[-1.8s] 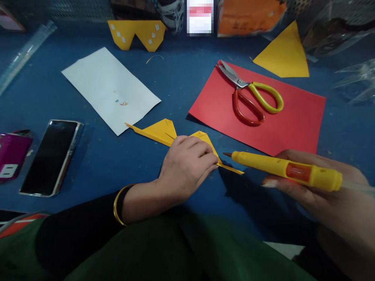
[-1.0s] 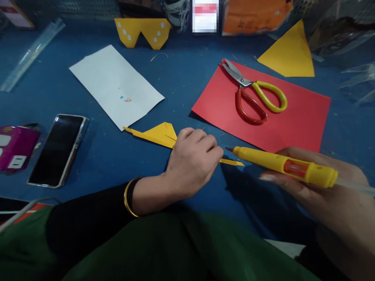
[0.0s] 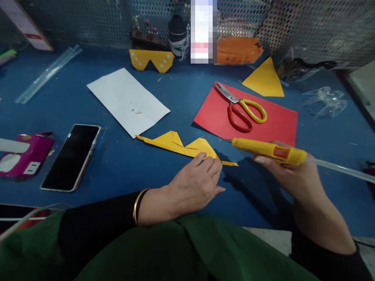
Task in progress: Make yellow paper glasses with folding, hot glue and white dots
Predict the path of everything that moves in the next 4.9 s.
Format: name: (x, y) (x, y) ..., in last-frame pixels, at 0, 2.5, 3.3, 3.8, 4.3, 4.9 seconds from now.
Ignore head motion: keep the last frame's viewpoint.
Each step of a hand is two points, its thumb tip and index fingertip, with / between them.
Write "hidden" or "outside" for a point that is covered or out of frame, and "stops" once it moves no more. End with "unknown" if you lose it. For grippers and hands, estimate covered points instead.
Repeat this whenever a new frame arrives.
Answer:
yellow hot glue gun: (274, 151) (256, 118) (249, 123) (246, 125) stops
left hand: (225, 187)/(219, 166) (230, 214)/(227, 167) (229, 212)/(227, 166) (230, 211)/(230, 163) (229, 218)/(230, 164) (230, 218)/(230, 164)
right hand: (251, 155)/(258, 157) (240, 125)/(241, 119) (233, 128)/(234, 127) (230, 130)/(233, 125) stops

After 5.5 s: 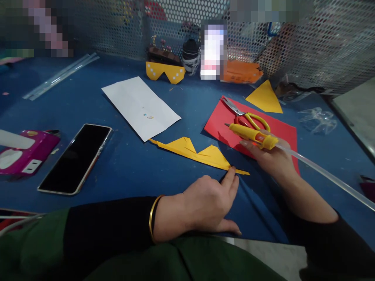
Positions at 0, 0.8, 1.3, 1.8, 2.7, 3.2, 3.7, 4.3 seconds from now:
yellow hot glue gun: (255, 136) (254, 136) (250, 135) (251, 141) (209, 163) (203, 173) (199, 173) (205, 171)
left hand: (242, 234)/(237, 177) (239, 216)/(234, 173) (232, 205)/(237, 174) (165, 153)/(168, 147) (160, 158)/(162, 163) (158, 158)/(159, 165) (156, 159)/(159, 166) (155, 160)/(158, 170)
right hand: (241, 140)/(245, 139) (241, 142)/(246, 142) (238, 140)/(243, 141) (238, 147)/(241, 144) (191, 172)/(199, 167) (186, 179)/(197, 175) (182, 178)/(198, 174) (188, 178)/(201, 173)

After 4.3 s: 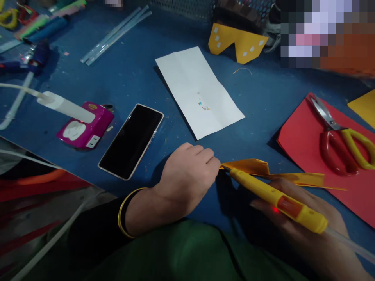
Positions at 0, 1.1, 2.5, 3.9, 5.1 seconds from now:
folded yellow paper glasses: (270, 175) (269, 175) (265, 164) (264, 164) (260, 160)
yellow hot glue gun: (280, 201) (283, 200) (289, 202) (283, 196) hidden
left hand: (209, 163)/(208, 174) (210, 163)/(208, 174) (217, 163)/(213, 167) (228, 195)/(224, 167) (222, 185)/(223, 167)
right hand: (253, 202)/(265, 197) (252, 200)/(268, 200) (258, 200)/(271, 199) (257, 195)/(261, 189) unknown

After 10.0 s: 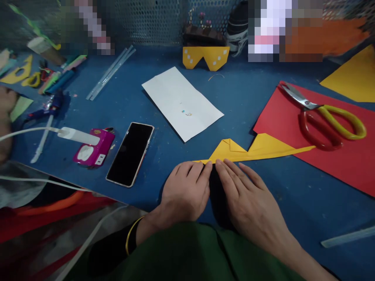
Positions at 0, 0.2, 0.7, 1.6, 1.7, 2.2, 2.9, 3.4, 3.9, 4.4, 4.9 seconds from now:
folded yellow paper glasses: (248, 154) (247, 153) (248, 152) (251, 144) (248, 144) (248, 142) (254, 135) (251, 143) (251, 164) stops
scissors with red and yellow handles: (317, 114) (317, 114) (317, 114) (317, 114) (317, 114) (317, 114) (317, 114) (317, 114) (333, 92) (234, 85) (206, 89)
red paper sheet: (323, 136) (323, 136) (323, 136) (347, 126) (354, 123) (364, 123) outside outside (279, 98) stops
left hand: (208, 178)/(212, 162) (208, 179)/(211, 163) (205, 175)/(210, 163) (204, 173)/(209, 165) (203, 171)/(207, 163) (218, 167)/(220, 158) (243, 147)/(244, 149) (242, 145)/(242, 149) (247, 173)/(244, 174) stops
right hand: (230, 186)/(216, 165) (230, 185)/(216, 165) (228, 186)/(214, 165) (361, 153)/(336, 152) (362, 144)/(338, 146) (313, 151)/(324, 156) (325, 157)/(316, 158) (330, 157)/(322, 157) (322, 105)/(336, 115) (249, 99)/(250, 98) (285, 136)/(296, 129)

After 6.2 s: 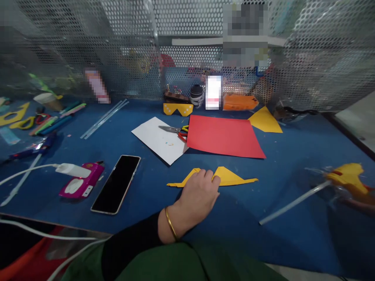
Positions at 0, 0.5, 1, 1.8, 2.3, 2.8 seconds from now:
yellow hot glue gun: (348, 176) (302, 150) (274, 134) (274, 138) (274, 141) (274, 141)
clear plastic glue gun stand: (324, 181) (284, 156) (261, 142) stops

